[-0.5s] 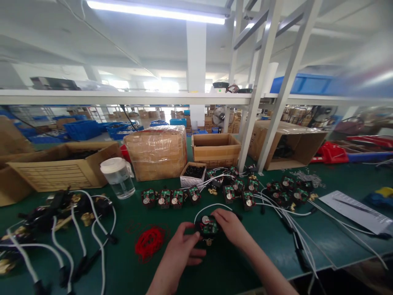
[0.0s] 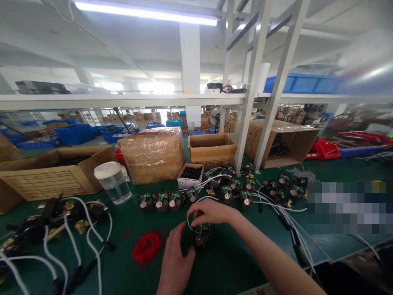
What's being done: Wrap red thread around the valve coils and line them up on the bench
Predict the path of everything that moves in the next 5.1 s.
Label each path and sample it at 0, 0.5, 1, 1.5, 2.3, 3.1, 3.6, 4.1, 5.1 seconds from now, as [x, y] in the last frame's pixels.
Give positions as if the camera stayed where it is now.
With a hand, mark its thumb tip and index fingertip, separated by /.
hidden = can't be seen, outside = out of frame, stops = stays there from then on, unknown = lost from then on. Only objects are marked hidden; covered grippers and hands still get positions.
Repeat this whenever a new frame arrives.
left hand: [191, 249]/[188, 228] [202, 247]/[199, 221] [207, 244]/[201, 223] [195, 239]/[188, 221] [149, 227]/[153, 231] [152, 229]/[155, 233] [152, 226]/[155, 229] [155, 224]/[155, 228] [196, 255]/[195, 256]
right hand: [192, 227]/[188, 221] [202, 218]/[199, 225] [202, 219]/[197, 225] [205, 218]/[200, 222] [210, 211]/[206, 215] [209, 213]/[206, 220] [207, 214]/[206, 223] [212, 211]/[210, 217] [199, 256]/[200, 257]

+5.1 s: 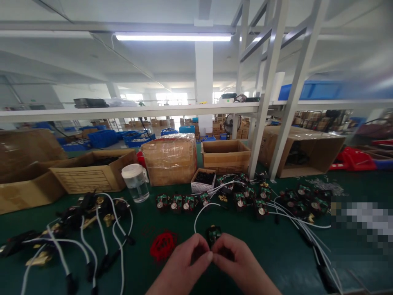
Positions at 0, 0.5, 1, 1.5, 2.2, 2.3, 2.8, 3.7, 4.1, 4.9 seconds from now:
short piece of red thread: hidden [216, 244] [214, 234] [216, 236] [214, 231] [214, 231] hidden hidden hidden hidden
left hand: [210, 255]/[209, 257] [213, 252]/[216, 249] [209, 236]/[212, 235] [211, 239]/[215, 236] [208, 232]/[211, 230] [208, 232]/[210, 230] [207, 230]/[212, 231] [207, 229]/[210, 229] [205, 226]/[208, 225] [208, 229]/[209, 231]
right hand: [213, 257]/[214, 259] [223, 245]/[222, 248] [220, 233]/[219, 237] [223, 236]/[221, 239] [221, 231]/[218, 235] [221, 231]/[218, 235] [221, 229]/[216, 231] [221, 227]/[218, 225] [216, 230]/[214, 227] [219, 227]/[216, 227]

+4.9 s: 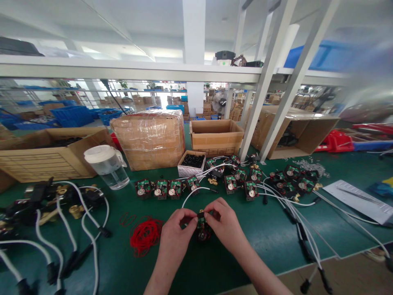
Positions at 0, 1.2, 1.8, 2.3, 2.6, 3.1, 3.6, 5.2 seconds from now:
right hand: [208, 214]/[205, 215] [216, 237]/[206, 213] [209, 241]/[206, 213] [205, 239]/[208, 211] [203, 234]/[209, 212] [204, 236]/[209, 214] [210, 244]/[209, 218] [187, 161]/[189, 158]

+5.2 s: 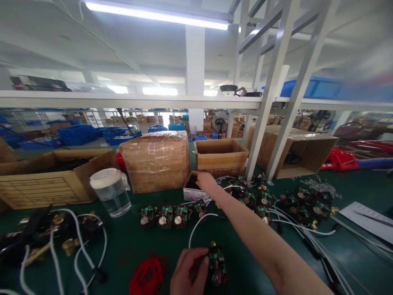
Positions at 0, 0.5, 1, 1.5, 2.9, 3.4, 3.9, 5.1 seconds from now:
left hand: [207, 256]/[208, 253] [209, 258]/[209, 253] [208, 258]/[209, 253] [208, 258]/[209, 253] [211, 264]/[212, 256] unknown
right hand: [193, 182]/[195, 179] [225, 214]/[226, 222] [238, 250]/[231, 249] [240, 257]/[232, 252] [228, 270]/[223, 270] [232, 266]/[229, 270] unknown

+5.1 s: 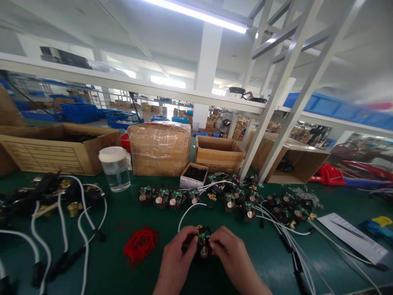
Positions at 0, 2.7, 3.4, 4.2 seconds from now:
black valve with green circuit board and white cable: [204, 243] [212, 235] [217, 215] [229, 201]
right hand: [213, 242]/[209, 251] [214, 235]/[212, 233] [225, 236]/[224, 241] [238, 227]/[232, 222]

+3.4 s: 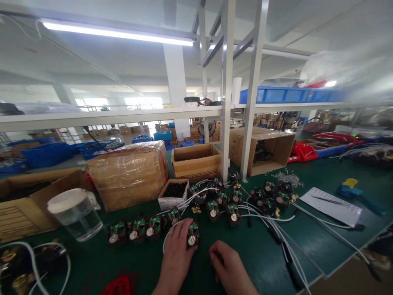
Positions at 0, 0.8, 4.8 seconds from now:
black valve with green circuit board and white cable: [192, 235] [208, 212] [206, 214]
left hand: [189, 245]/[193, 221] [203, 222]/[204, 203] unknown
right hand: [209, 254]/[210, 259] [225, 236]/[218, 232] [211, 253]/[212, 259]

